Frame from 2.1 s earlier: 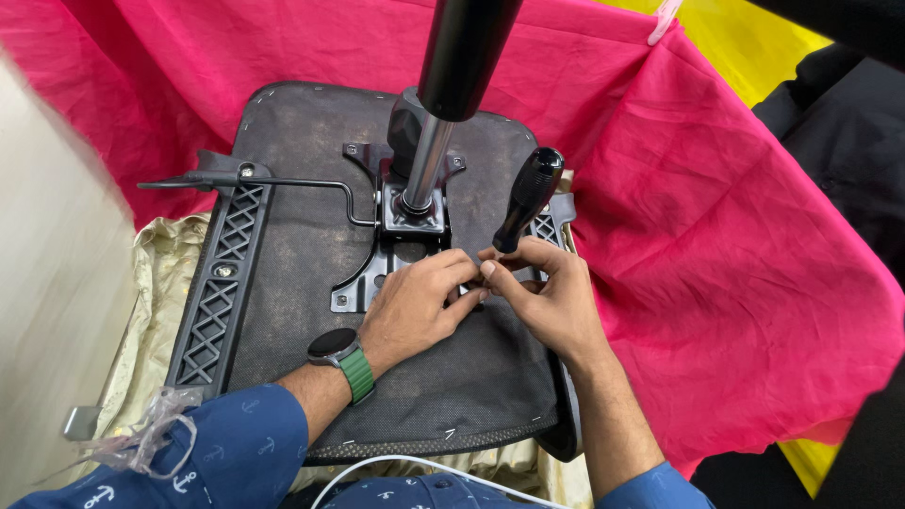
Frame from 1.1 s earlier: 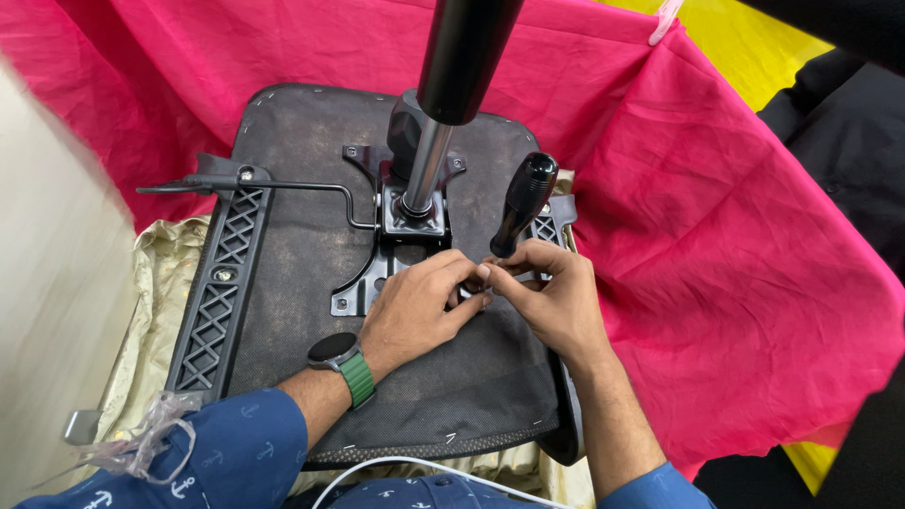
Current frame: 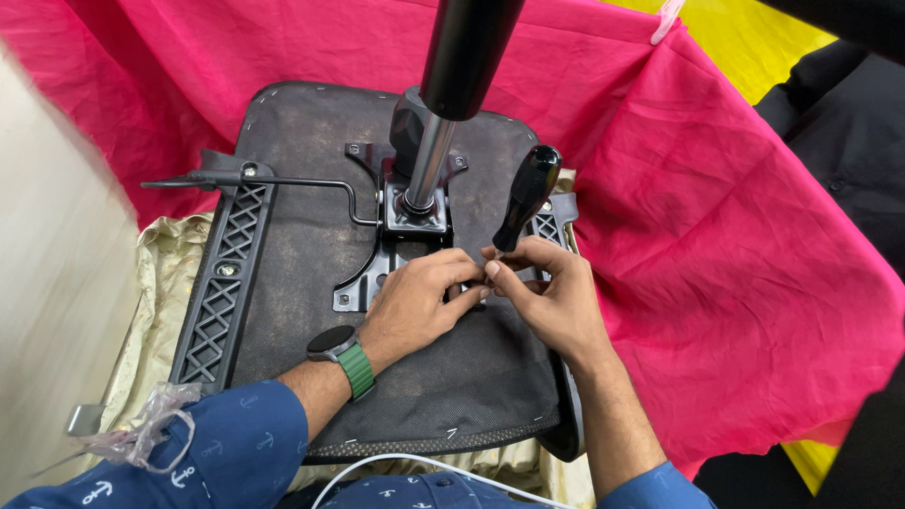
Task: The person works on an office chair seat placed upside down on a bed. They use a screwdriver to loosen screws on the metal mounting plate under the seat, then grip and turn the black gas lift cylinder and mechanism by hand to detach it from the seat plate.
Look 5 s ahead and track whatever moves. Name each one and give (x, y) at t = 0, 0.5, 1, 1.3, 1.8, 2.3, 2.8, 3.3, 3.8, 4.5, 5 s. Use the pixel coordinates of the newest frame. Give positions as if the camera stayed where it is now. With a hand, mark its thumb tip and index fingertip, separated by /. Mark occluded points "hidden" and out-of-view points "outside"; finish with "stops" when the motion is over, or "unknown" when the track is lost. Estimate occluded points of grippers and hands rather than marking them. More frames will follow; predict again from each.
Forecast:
black-handled screwdriver: (519, 213) (515, 220) (514, 228) (520, 226) (528, 225) (524, 224) (510, 226) (510, 220) (528, 232) (522, 221) (518, 225)
right hand: (492, 266)/(490, 257) (486, 269)/(495, 263) (481, 270)/(508, 276) (487, 269)/(485, 257) (489, 269)/(490, 257) (486, 266)/(495, 264) (482, 268)/(504, 274) (483, 268)/(499, 270) (489, 271)/(492, 266) (487, 267)/(503, 275) (486, 268)/(494, 267)

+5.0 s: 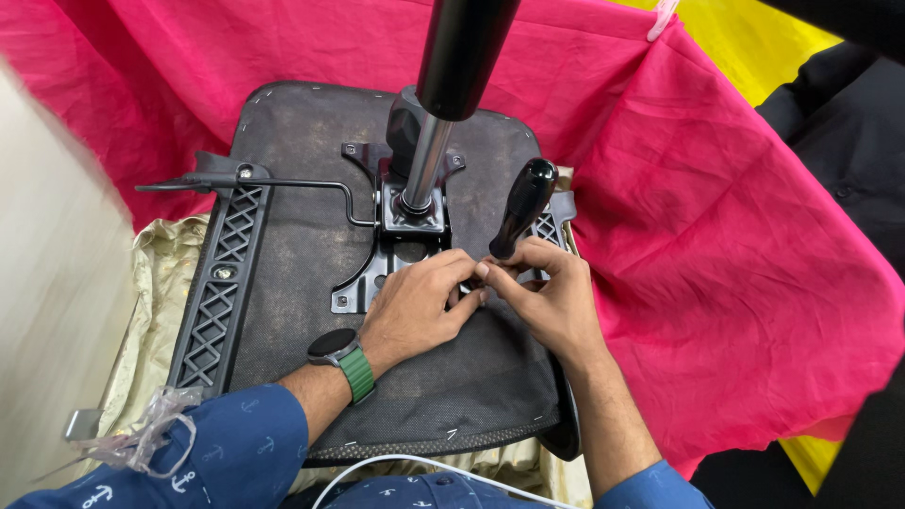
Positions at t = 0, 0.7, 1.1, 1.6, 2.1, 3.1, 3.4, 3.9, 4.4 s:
black-handled screwdriver: (516, 223) (514, 219) (511, 220) (511, 226) (517, 223) (519, 218) (527, 221) (536, 228) (534, 227)
left hand: (484, 298)/(477, 282) (488, 294)/(480, 278) (486, 295)/(476, 280) (485, 295)/(481, 279) (482, 291)/(487, 276) stops

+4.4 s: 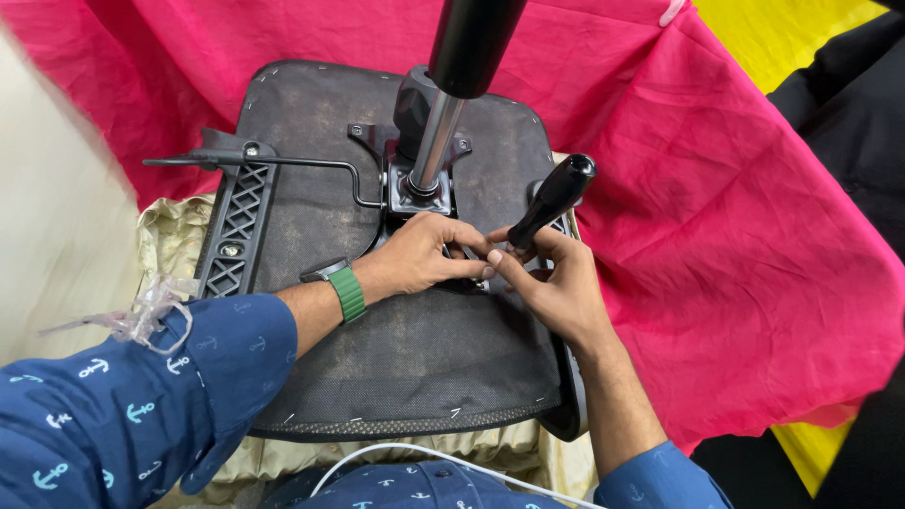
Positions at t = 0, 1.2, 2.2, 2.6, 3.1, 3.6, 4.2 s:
black-handled screwdriver: (539, 213) (527, 213) (529, 213) (527, 216) (524, 209) (520, 211) (531, 213)
left hand: (490, 274)/(496, 259) (490, 281)/(490, 268) (488, 283)/(487, 265) (486, 282)/(486, 266) (486, 283)/(489, 259) (487, 287)/(490, 258) (486, 286)/(475, 267)
right hand: (494, 254)/(496, 243) (492, 258)/(495, 248) (490, 255)/(493, 245) (485, 254)/(512, 262) (484, 252)/(495, 254) stops

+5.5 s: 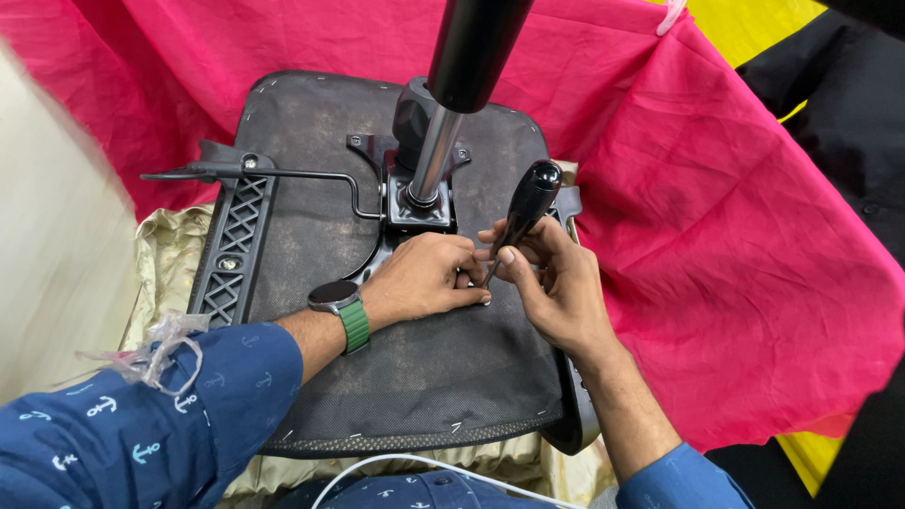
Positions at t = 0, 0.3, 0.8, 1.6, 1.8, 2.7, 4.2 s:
black-handled screwdriver: (519, 221) (524, 228) (511, 221) (533, 227) (533, 233) (530, 233) (522, 225)
left hand: (486, 301)/(471, 289) (487, 301)/(473, 286) (487, 293)/(482, 283) (487, 300)/(479, 285) (485, 301)/(479, 291) (486, 302)/(479, 293) (467, 278)/(487, 276)
right hand: (507, 251)/(503, 225) (502, 255)/(508, 231) (492, 252)/(503, 222) (516, 246)/(522, 216) (515, 253)/(520, 224) (508, 251)/(525, 223) (509, 248)/(516, 194)

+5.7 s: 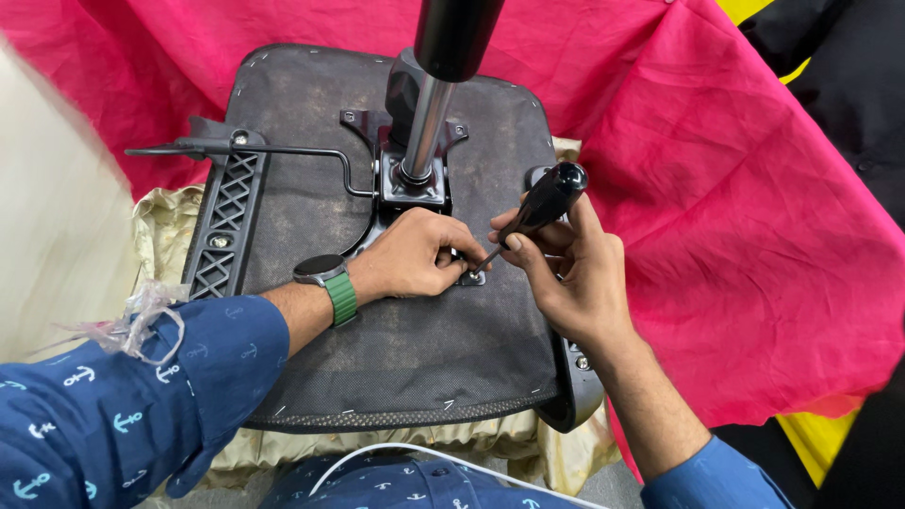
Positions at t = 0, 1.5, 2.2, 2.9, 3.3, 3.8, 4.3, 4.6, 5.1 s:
black-handled screwdriver: (532, 216) (537, 210) (527, 216) (524, 212) (520, 208) (520, 205) (515, 208) (516, 210) (517, 195)
left hand: (457, 267)/(482, 265) (486, 278)/(481, 271) (485, 281)/(484, 271) (484, 280)/(480, 272) stops
right hand: (515, 237)/(530, 195) (508, 246)/(514, 197) (507, 242)/(505, 217) (502, 236)/(503, 214) (498, 233)/(500, 195) (502, 231)/(507, 191) (497, 235)/(504, 204) (496, 235)/(507, 207) (500, 219)/(512, 180)

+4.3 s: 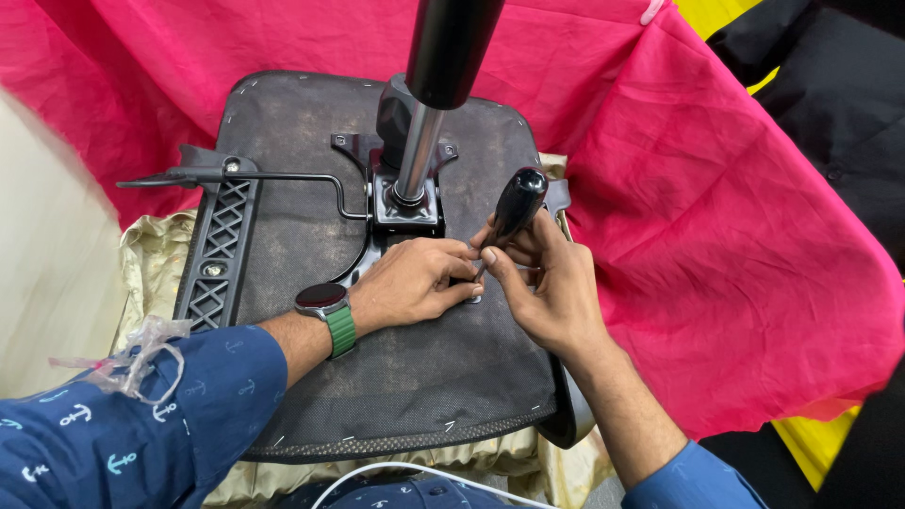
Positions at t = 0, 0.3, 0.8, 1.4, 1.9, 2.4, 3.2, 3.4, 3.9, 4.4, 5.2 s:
black-handled screwdriver: (506, 225) (507, 227) (508, 212) (651, 324) (593, 346) (595, 340) (597, 329) (598, 326) (604, 256) (437, 267) (490, 231)
small silver screw: hidden hidden hidden hidden hidden hidden hidden hidden hidden (389, 273) (437, 237)
left hand: (479, 294)/(471, 284) (479, 292)/(469, 285) (479, 289)/(466, 282) (472, 290)/(471, 283) (478, 288)/(474, 281) (476, 289)/(472, 283) (472, 254)/(461, 251) (426, 235)/(419, 230) (313, 266)/(319, 254) (336, 279)/(335, 263) (333, 220)/(327, 214)
right hand: (489, 252)/(495, 221) (488, 252)/(498, 224) (492, 236)/(502, 198) (624, 305)/(637, 325) (600, 353)/(604, 357) (586, 352)/(589, 359) (570, 348)/(583, 337) (581, 326)/(592, 318) (561, 238)/(563, 239) (402, 282)/(394, 271) (453, 225)/(450, 234)

